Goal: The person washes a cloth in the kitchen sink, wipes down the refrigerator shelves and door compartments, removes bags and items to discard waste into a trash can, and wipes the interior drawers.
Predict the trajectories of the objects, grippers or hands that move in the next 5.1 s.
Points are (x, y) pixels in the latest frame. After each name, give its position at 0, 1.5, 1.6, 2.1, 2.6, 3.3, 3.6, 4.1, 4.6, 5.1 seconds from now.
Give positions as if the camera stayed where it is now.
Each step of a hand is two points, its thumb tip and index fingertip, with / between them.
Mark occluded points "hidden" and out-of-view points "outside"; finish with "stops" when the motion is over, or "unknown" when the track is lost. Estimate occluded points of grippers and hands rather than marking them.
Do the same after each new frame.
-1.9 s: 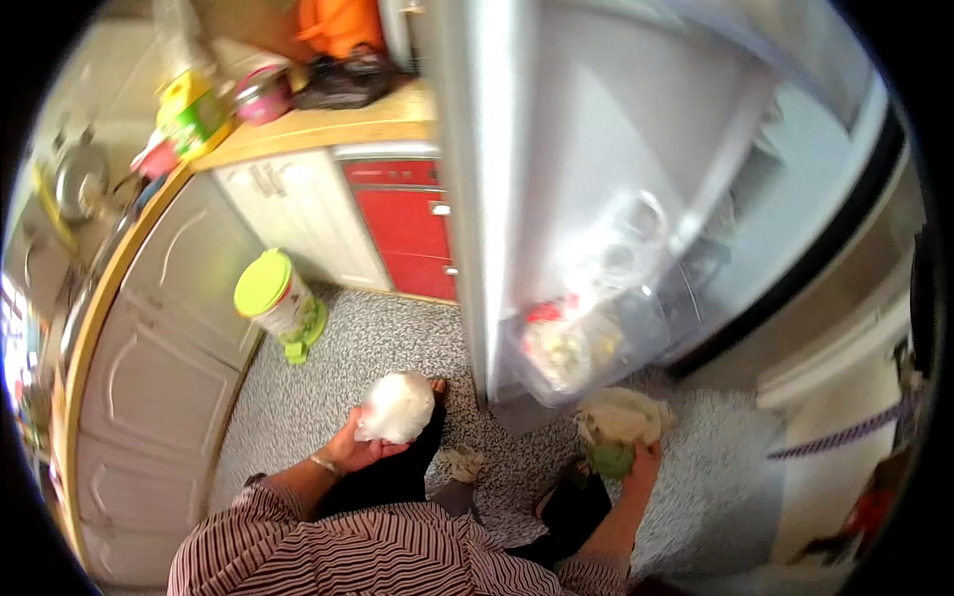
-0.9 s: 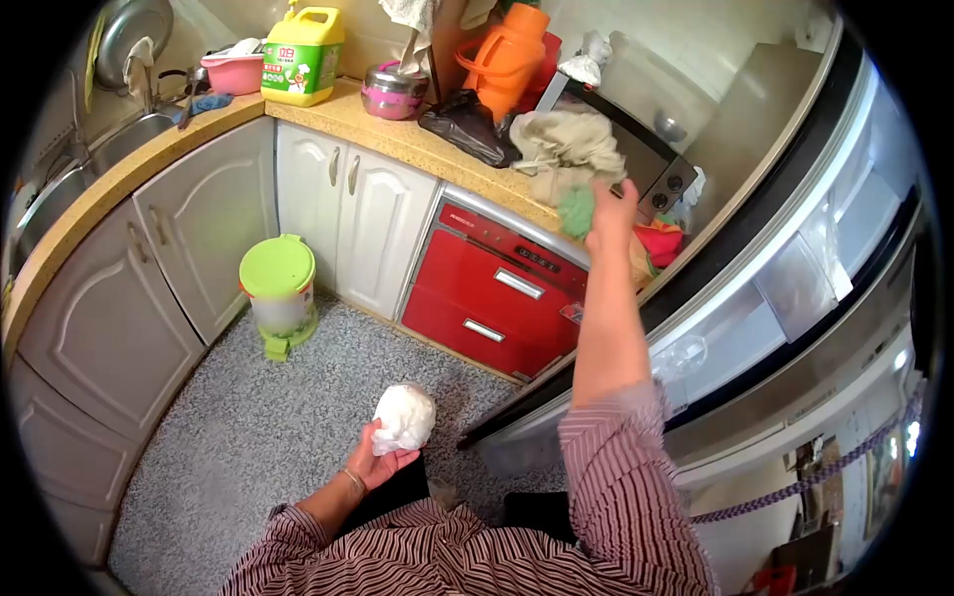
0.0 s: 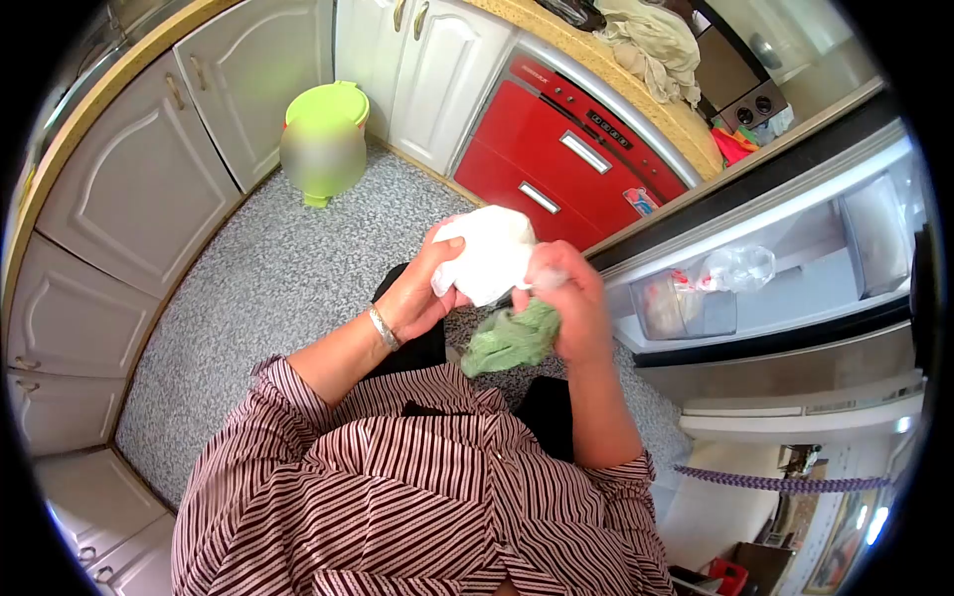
white plastic bag with food: (486, 253) (496, 320) (496, 318) (492, 332) (504, 351) (484, 344) (480, 344) (487, 337) (478, 346) (489, 306)
green cloth: (510, 340) (549, 346) (546, 344) (554, 350) (565, 386) (561, 365) (541, 355) (521, 350) (524, 329) (527, 308)
left hand: (459, 235)/(479, 224) (517, 280)/(518, 283) (516, 277)/(517, 279) (509, 289)/(524, 275) (535, 307)/(552, 278) (514, 296)/(519, 285) (507, 289)/(502, 285) (499, 291)/(503, 288) (504, 288)/(502, 286) (498, 272)/(506, 271)
right hand: (534, 285)/(529, 275) (538, 269)/(540, 276) (539, 268)/(540, 279) (541, 276)/(540, 293) (572, 301)/(569, 319) (556, 306)/(562, 310) (539, 310)/(558, 296) (525, 304)/(536, 302) (517, 296)/(524, 290) (534, 265)/(542, 259)

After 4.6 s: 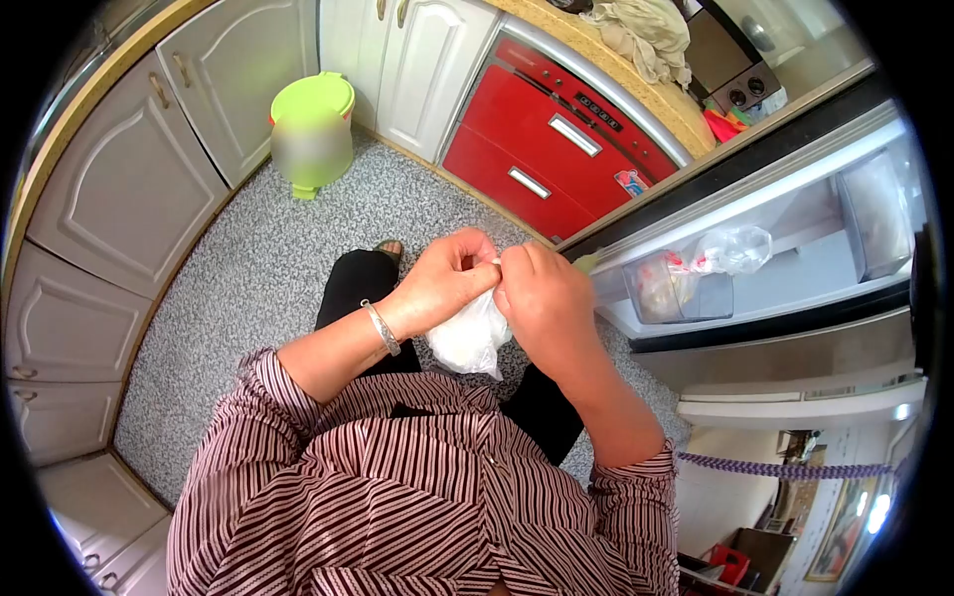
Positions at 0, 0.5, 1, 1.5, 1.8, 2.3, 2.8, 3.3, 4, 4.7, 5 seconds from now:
white plastic bag with food: (468, 335) (479, 293) (484, 299) (502, 293) (500, 299) (492, 308) (499, 291) (513, 266) (492, 295) (472, 313) (473, 317)
green cloth: (516, 316) (519, 294) (565, 326) (536, 346) (533, 357) (527, 360) (531, 365) (532, 345) (520, 351) (528, 386) (538, 387)
left hand: (494, 274)/(492, 272) (488, 257)/(496, 256) (514, 263)/(530, 255) (518, 277)/(531, 253) (509, 278)/(531, 255) (510, 277)/(516, 220) (520, 244)/(526, 240) (481, 236)/(497, 235) (472, 247)/(488, 253) (465, 261)/(477, 262) (455, 266)/(473, 275)
right hand: (508, 282)/(515, 275) (525, 249)/(533, 242) (575, 263)/(576, 232) (545, 289)/(542, 283) (551, 291)/(547, 286) (534, 300)/(536, 300) (528, 322)/(534, 320) (576, 284)/(570, 276) (541, 279)/(533, 272) (517, 333)/(502, 325) (527, 333)/(509, 326)

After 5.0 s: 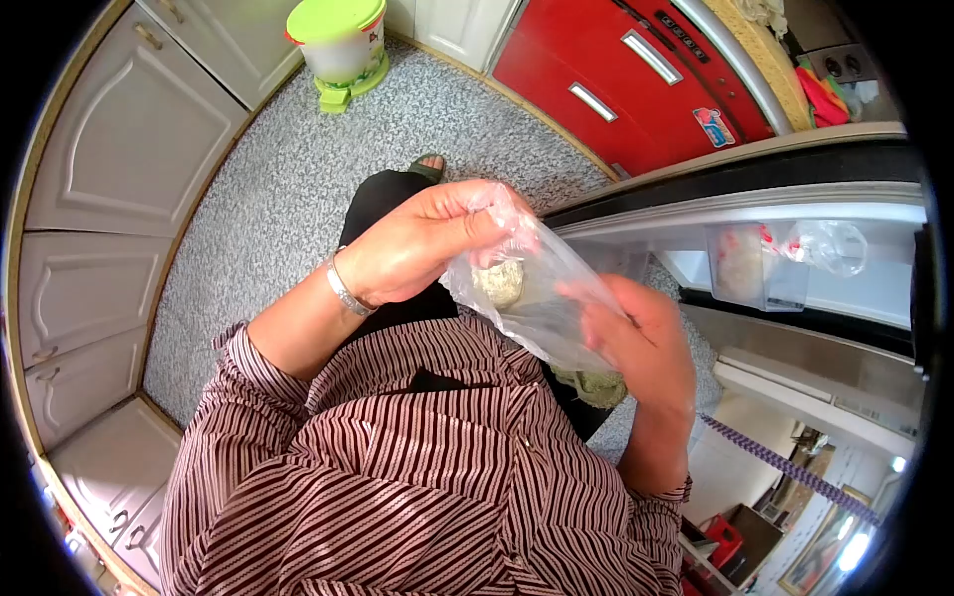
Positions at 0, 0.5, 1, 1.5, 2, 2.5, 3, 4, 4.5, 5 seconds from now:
white plastic bag with food: (522, 286) (519, 301) (498, 308) (520, 325) (522, 326) (294, 218) (309, 89) (349, 22) (340, 9) hidden
green cloth: (593, 386) (605, 395) (606, 406) (643, 463) (623, 510) (236, 300) (578, 321) hidden hidden hidden
lime green trash can lid: (335, 15) (335, 15) (335, 15) (335, 15) (335, 15) (335, 15) (335, 15) outside outside (339, 4)
left hand: (503, 219)/(528, 229) (461, 252)/(491, 262) (399, 251)/(476, 250) (395, 223)/(472, 213) (391, 228)/(463, 190) (366, 219)/(376, 131) (281, 59)/(293, 55) (332, 1)/(332, 0) outside (338, 42)/(309, 39)
right hand: (591, 312)/(568, 298) (611, 318)/(579, 292) (616, 310)/(585, 277) (650, 256)/(607, 230) (694, 207)/(628, 215) (203, 188)/(159, 133) (554, 268)/(549, 263) (534, 253)/(532, 256) (530, 260)/(529, 258) (531, 279)/(529, 284)

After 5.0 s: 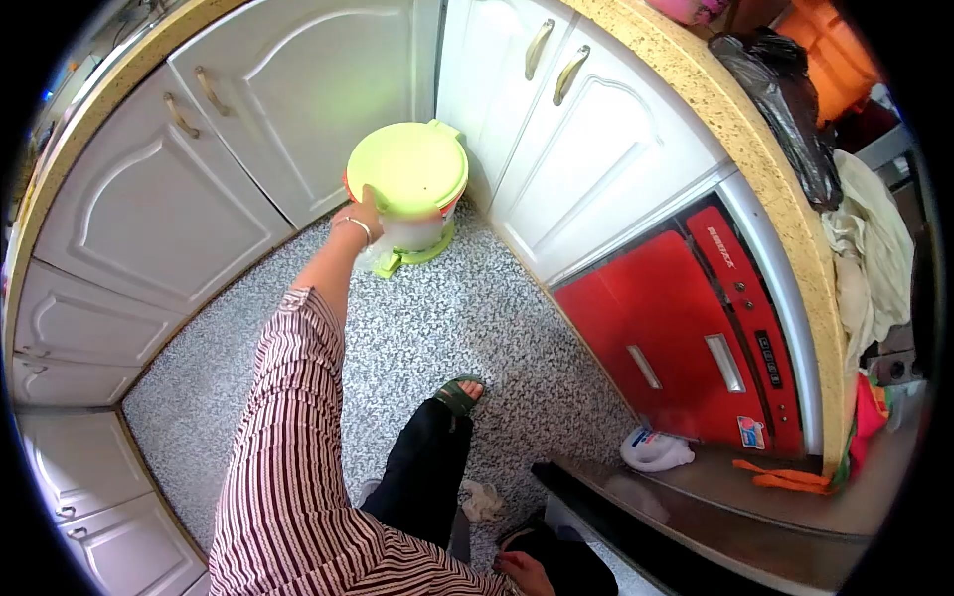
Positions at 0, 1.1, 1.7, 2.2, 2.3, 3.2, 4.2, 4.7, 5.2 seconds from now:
green cloth: hidden hidden (511, 585) outside outside (486, 580) outside outside outside
refrigerator door with clear bins: (671, 548) (671, 548) (671, 548) (736, 518) (728, 502) (764, 550) stops
left hand: (392, 223)/(363, 200) (435, 189)/(427, 170) (416, 342)/(420, 301) outside/(641, 561) (616, 578)/(634, 536) (477, 591)/(479, 573) (533, 595)/(532, 587) (590, 518)/(600, 511) (581, 518)/(578, 514)
right hand: (505, 557)/(503, 553) (512, 549)/(508, 543) (519, 558)/(518, 552) outside/(538, 586) outside/(542, 589) (560, 585)/(561, 578) outside outside outside

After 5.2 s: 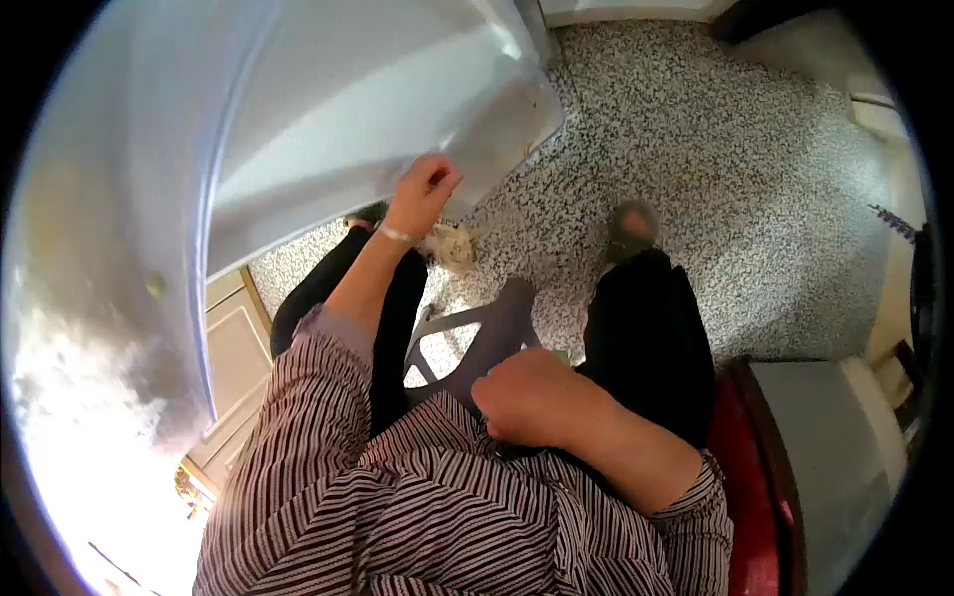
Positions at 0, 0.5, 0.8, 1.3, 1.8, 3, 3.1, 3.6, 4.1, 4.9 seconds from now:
green cloth: (560, 359) (573, 357) (593, 360) (543, 386) (484, 371) (475, 411) (479, 399) (480, 400) (385, 375) (493, 217)
small crumpled beige rag: (450, 246) (450, 246) (450, 243) (412, 332) (158, 378) hidden hidden hidden hidden hidden
left hand: (455, 179)/(451, 178) (436, 306)/(466, 261) (446, 281)/(462, 256) (386, 349)/(395, 338) (148, 406)/(145, 393) (295, 451)/(294, 442) (260, 449)/(255, 439) (235, 472)/(240, 469) (326, 501)/(334, 497) (469, 342)/(472, 294)
right hand: (501, 417)/(508, 406) (507, 413)/(511, 409) (518, 415)/(519, 411) (524, 366)/(536, 348) (486, 356)/(501, 352) (493, 409)/(488, 393) (503, 397)/(494, 381) (512, 390)/(505, 386) (417, 452)/(436, 368) (543, 302)/(517, 289)

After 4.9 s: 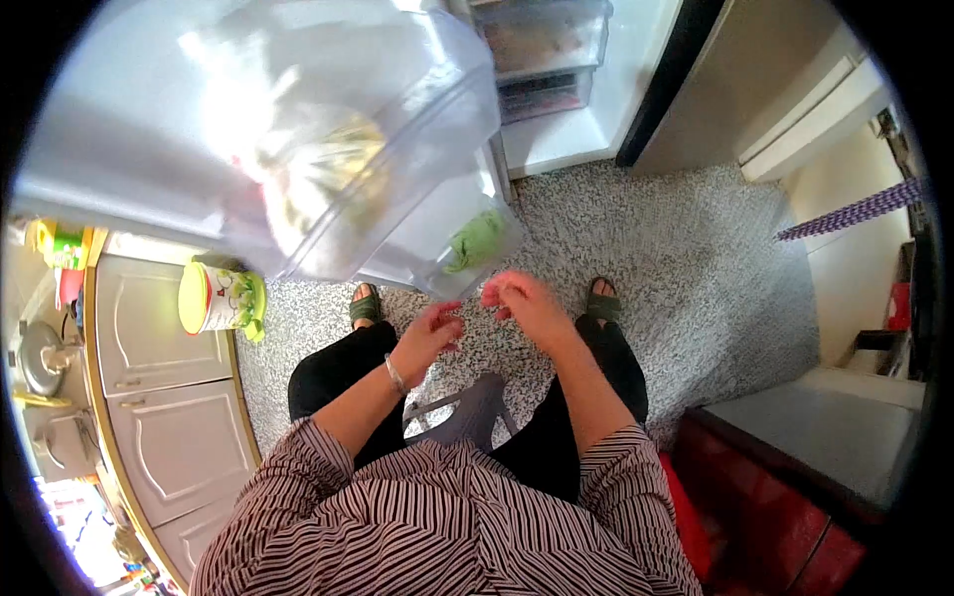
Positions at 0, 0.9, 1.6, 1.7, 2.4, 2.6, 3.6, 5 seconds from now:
green cloth: (475, 241) (480, 254) (481, 264) (466, 278) (461, 276) (470, 264) (490, 233) (424, 262)
left hand: (460, 327)/(461, 307) (485, 241)/(481, 225) (482, 258)/(485, 251) (472, 266)/(476, 258) (453, 277)/(459, 272) (470, 247)/(473, 236) (490, 234)/(491, 219) (438, 286)/(438, 283)
right hand: (502, 286)/(488, 285) (590, 228)/(582, 220) (583, 229)/(573, 222) (585, 228)/(575, 221) (583, 229)/(571, 222) (589, 232)/(577, 224) (579, 228)/(567, 221) (570, 227)/(558, 222)

